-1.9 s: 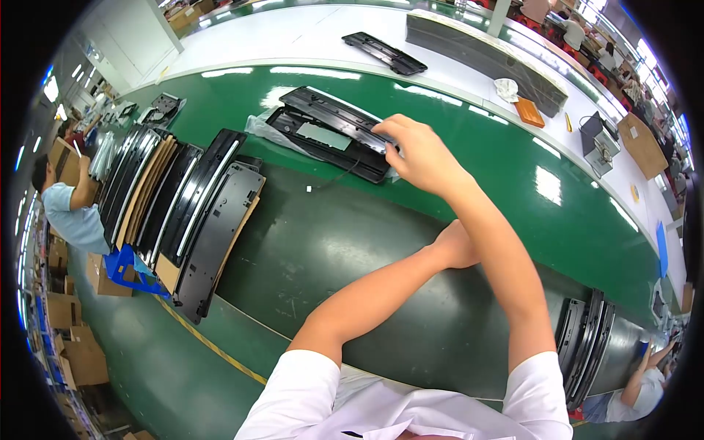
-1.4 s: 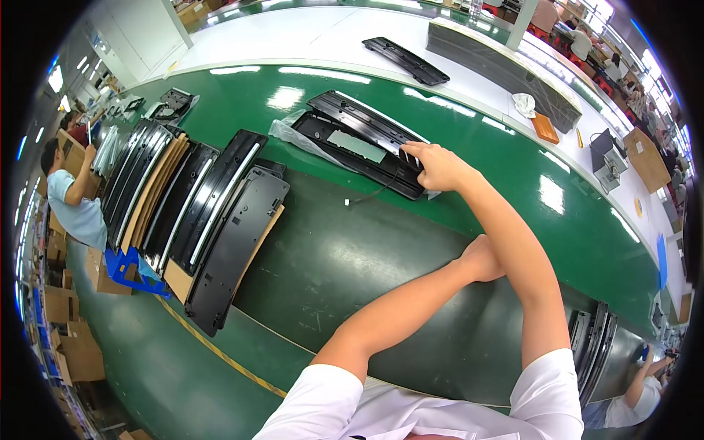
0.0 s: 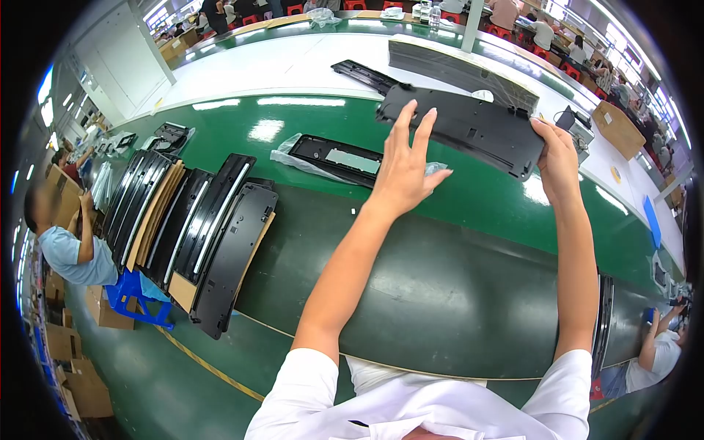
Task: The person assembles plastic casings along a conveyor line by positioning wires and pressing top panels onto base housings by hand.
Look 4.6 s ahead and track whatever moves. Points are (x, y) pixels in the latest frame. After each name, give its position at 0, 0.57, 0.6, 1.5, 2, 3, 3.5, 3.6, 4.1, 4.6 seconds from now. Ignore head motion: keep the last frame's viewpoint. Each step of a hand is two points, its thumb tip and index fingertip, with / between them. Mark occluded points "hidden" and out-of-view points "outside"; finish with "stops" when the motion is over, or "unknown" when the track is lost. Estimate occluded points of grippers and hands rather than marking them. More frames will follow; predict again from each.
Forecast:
black plastic top panel: (462, 126) (429, 99) (420, 89) (268, 105) (277, 104) (305, 98) (325, 96) (326, 97) (450, 104) (471, 142)
black base housing with wire: (343, 161) (343, 161) (343, 161) (392, 171) (412, 174) (424, 179) (434, 192) stops
left hand: (446, 165)/(435, 111) (381, 148)/(368, 86) (376, 144)/(358, 84) (304, 136)/(268, 115) (317, 136)/(290, 118) (341, 137)/(320, 115) (356, 140)/(338, 115) (360, 141)/(343, 117) (424, 138)/(434, 97) (436, 142)/(475, 122)
right hand: (535, 119)/(524, 119) (503, 71)/(482, 73) (492, 73)/(467, 75) (457, 179)/(460, 173) (483, 184)/(479, 172) (470, 173)/(471, 169) (480, 172)/(478, 171) (485, 163)/(487, 163) (504, 150)/(499, 145) (504, 162)/(505, 155)

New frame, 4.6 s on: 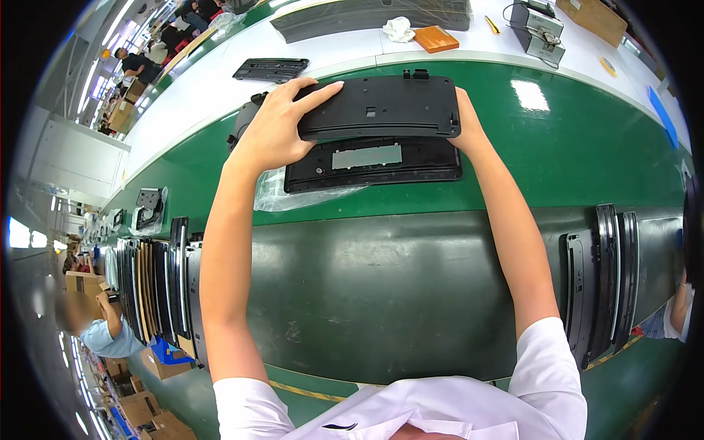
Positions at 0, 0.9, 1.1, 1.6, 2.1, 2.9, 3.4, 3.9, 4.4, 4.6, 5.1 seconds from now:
black plastic top panel: (357, 108) (382, 135) (386, 140) (394, 151) (405, 149) (409, 134) (419, 148) (429, 158) (444, 157) (447, 156) (470, 244)
black base housing with wire: (372, 163) (372, 163) (372, 163) (372, 163) (409, 168) (415, 143) (423, 167) (414, 179) (412, 180) (412, 180) (451, 245)
clear plastic bag: (288, 198) (288, 198) (288, 198) (288, 198) (288, 198) (355, 171) (361, 199) (343, 240) stops
left hand: (306, 136)/(340, 85) (354, 165)/(366, 122) (357, 169)/(369, 128) (383, 180)/(387, 133) (392, 174)/(391, 134) (342, 144)/(332, 139) (357, 184)/(350, 158) (337, 185)/(330, 163) (342, 187)/(344, 178) (353, 201)/(354, 191) (345, 201)/(349, 194)
right hand: (424, 107)/(423, 96) (448, 134)/(445, 125) (454, 137)/(448, 128) (477, 138)/(483, 128) (482, 138)/(481, 130) (492, 127)/(491, 130) (498, 130)/(494, 124) (417, 169)/(419, 139) (419, 178)/(423, 143) (423, 177)/(427, 142) outside

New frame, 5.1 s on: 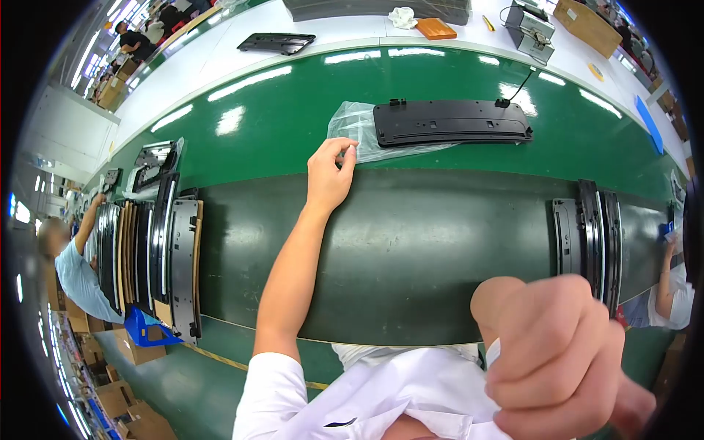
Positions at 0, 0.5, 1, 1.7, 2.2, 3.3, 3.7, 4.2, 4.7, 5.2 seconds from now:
left hand: (350, 148)/(354, 144) (355, 149)/(358, 146) (356, 151)/(360, 149) (355, 152)/(360, 151) (355, 152)/(359, 150) (353, 155)/(357, 152) outside outside outside unknown
right hand: outside/(510, 424) (518, 372)/(551, 364) (521, 385)/(559, 377) (498, 378)/(531, 386) outside/(546, 424) unknown

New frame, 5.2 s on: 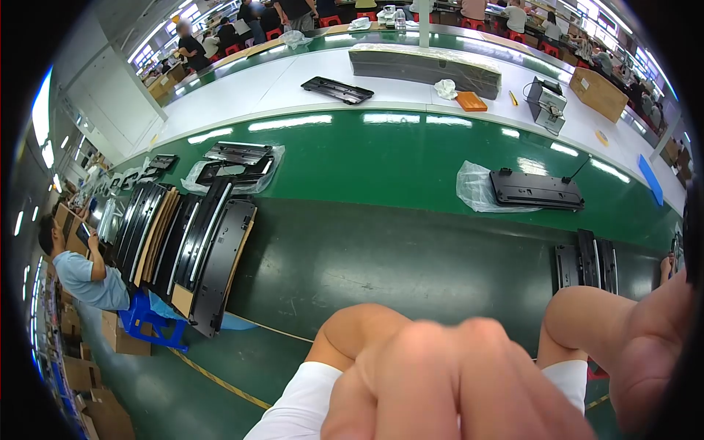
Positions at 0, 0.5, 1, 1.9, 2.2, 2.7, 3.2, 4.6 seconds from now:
left hand: outside outside outside (451, 213)/(475, 242) (444, 215)/(463, 240) (449, 222)/(464, 244) (447, 223)/(461, 242) (451, 229)/(462, 246)

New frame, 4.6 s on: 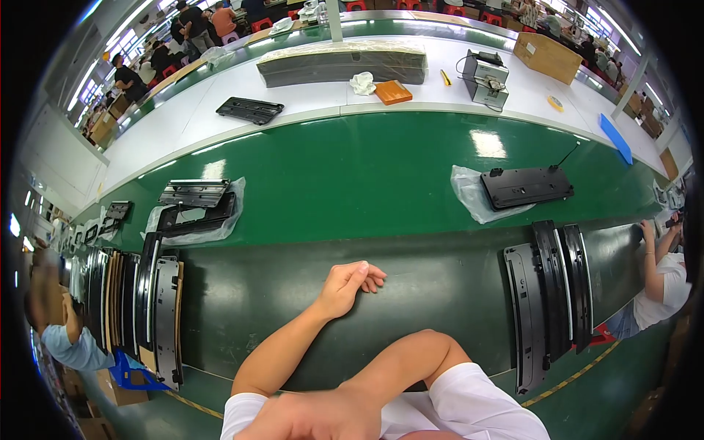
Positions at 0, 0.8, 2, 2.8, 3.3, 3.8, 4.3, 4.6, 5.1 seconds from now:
right hand: outside outside/(430, 437) outside outside outside outside outside outside outside

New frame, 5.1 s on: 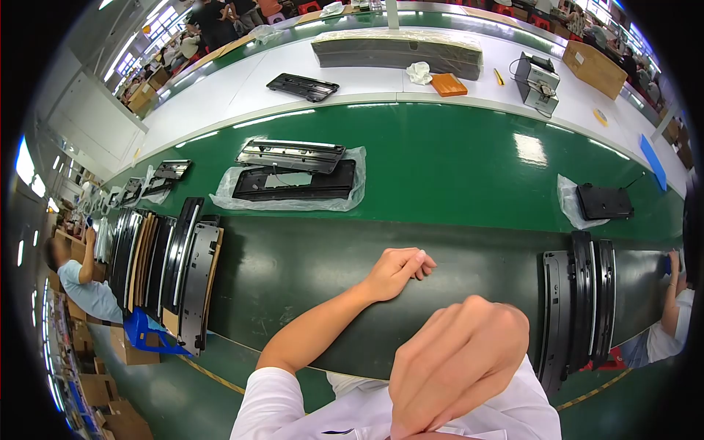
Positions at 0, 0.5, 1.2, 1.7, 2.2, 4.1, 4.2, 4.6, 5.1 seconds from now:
right hand: (428, 424)/(409, 425) (425, 421)/(417, 413) (424, 424)/(419, 421) (426, 422)/(421, 420) (422, 423)/(416, 415) (425, 423)/(421, 422) (421, 423)/(416, 422) (431, 437)/(422, 417) (437, 427)/(423, 427)

